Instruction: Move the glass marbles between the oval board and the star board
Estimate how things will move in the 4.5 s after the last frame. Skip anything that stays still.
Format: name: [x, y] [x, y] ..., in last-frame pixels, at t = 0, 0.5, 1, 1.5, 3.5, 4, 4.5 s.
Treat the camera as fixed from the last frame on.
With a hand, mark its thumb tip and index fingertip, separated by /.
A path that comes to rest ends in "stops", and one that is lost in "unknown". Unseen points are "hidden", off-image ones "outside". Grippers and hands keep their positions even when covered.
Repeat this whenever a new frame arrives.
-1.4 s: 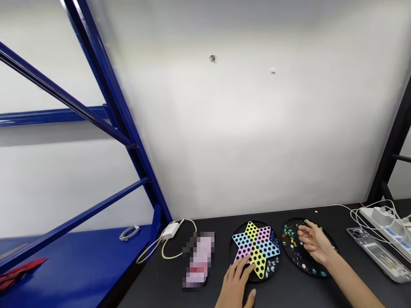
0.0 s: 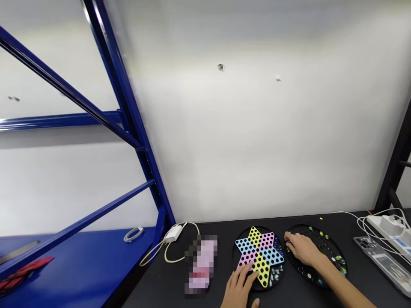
left hand: [251, 296]/[259, 272] [251, 284]/[251, 268] [243, 282]/[245, 273] [244, 283]/[247, 276] unknown
right hand: [287, 242]/[289, 242] [275, 222]/[279, 238] [242, 275]/[241, 275] [242, 276]/[239, 277] [296, 218]/[294, 219] [306, 223]/[308, 226] [322, 209]/[320, 220]

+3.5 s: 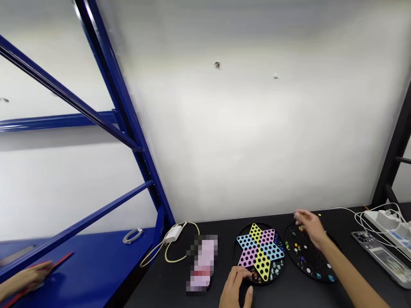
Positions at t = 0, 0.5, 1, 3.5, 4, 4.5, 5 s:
handful of blue glass marbles: hidden hidden [324, 216] hidden hidden hidden [237, 255]
right hand: [295, 215]/[293, 216] [305, 220]/[307, 222] [320, 205]/[318, 216] [261, 219]/[264, 234] [223, 247]/[226, 255] [231, 248]/[232, 253] [265, 231]/[266, 241]

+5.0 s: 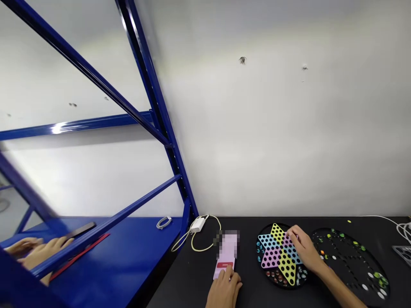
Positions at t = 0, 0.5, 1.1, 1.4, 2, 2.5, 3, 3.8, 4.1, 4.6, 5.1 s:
left hand: [234, 281]/[238, 283] [261, 251]/[263, 255] [259, 250]/[261, 251] [257, 254]/[261, 255] [260, 254]/[262, 254] [262, 254]/[263, 256] stops
right hand: [289, 231]/[289, 241] [348, 240]/[344, 244] [348, 247]/[345, 243] [372, 249]/[365, 245] [351, 240]/[352, 245] [332, 227]/[331, 228] [328, 218]/[328, 226] [328, 234]/[329, 244] [325, 251]/[327, 250] [321, 246]/[315, 239] [321, 238]/[320, 241]

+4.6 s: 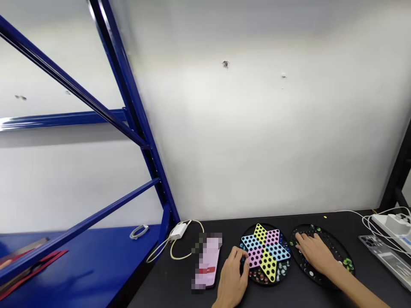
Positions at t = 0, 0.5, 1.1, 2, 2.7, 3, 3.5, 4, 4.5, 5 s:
handful of yellow-green glass marbles: hidden hidden hidden hidden [315, 243] [301, 239] [282, 233] [267, 228] stops
right hand: [302, 244]/[297, 238] [301, 236]/[300, 239] [343, 232]/[343, 242] [337, 265]/[330, 254] [310, 227]/[306, 237] [281, 214]/[283, 227] [260, 223]/[260, 224] [281, 220]/[280, 220] [313, 229]/[313, 230] [338, 237]/[342, 247]

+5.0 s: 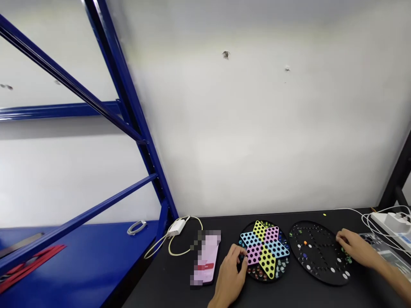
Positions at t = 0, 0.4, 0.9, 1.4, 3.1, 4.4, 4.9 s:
handful of green glass marbles: hidden hidden hidden hidden [308, 238] [249, 230] [249, 230]
right hand: [336, 235]/[340, 244] [303, 231]/[301, 230] [311, 231]/[311, 236] [342, 267]/[345, 272] [300, 226]/[308, 242] [313, 244]/[308, 240] [299, 239]/[298, 243]

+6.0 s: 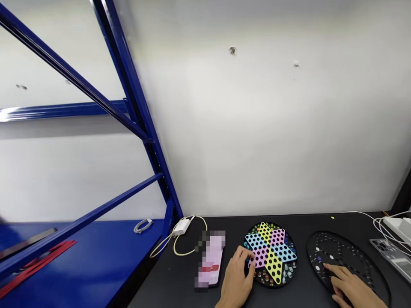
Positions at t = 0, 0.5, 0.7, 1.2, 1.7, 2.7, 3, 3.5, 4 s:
round game lid, black inside with a printed top: [347, 272] [278, 277] [272, 256] [269, 256] [269, 256] [269, 255] [277, 255] [318, 246] [323, 255]
left hand: [252, 259]/[255, 262] [238, 252]/[244, 258] [239, 252]/[241, 243] [249, 261]/[246, 243] [255, 268]/[246, 244] [255, 268]/[246, 243] [258, 268]/[249, 240] [249, 260]/[246, 248] [248, 248]/[248, 245]
right hand: [333, 291]/[336, 298] [288, 226]/[288, 238] [283, 222]/[283, 230] [273, 256]/[275, 232] [275, 254]/[275, 234] [282, 240]/[280, 228] [294, 231]/[291, 227] [311, 258]/[303, 250] [301, 262]/[306, 268]

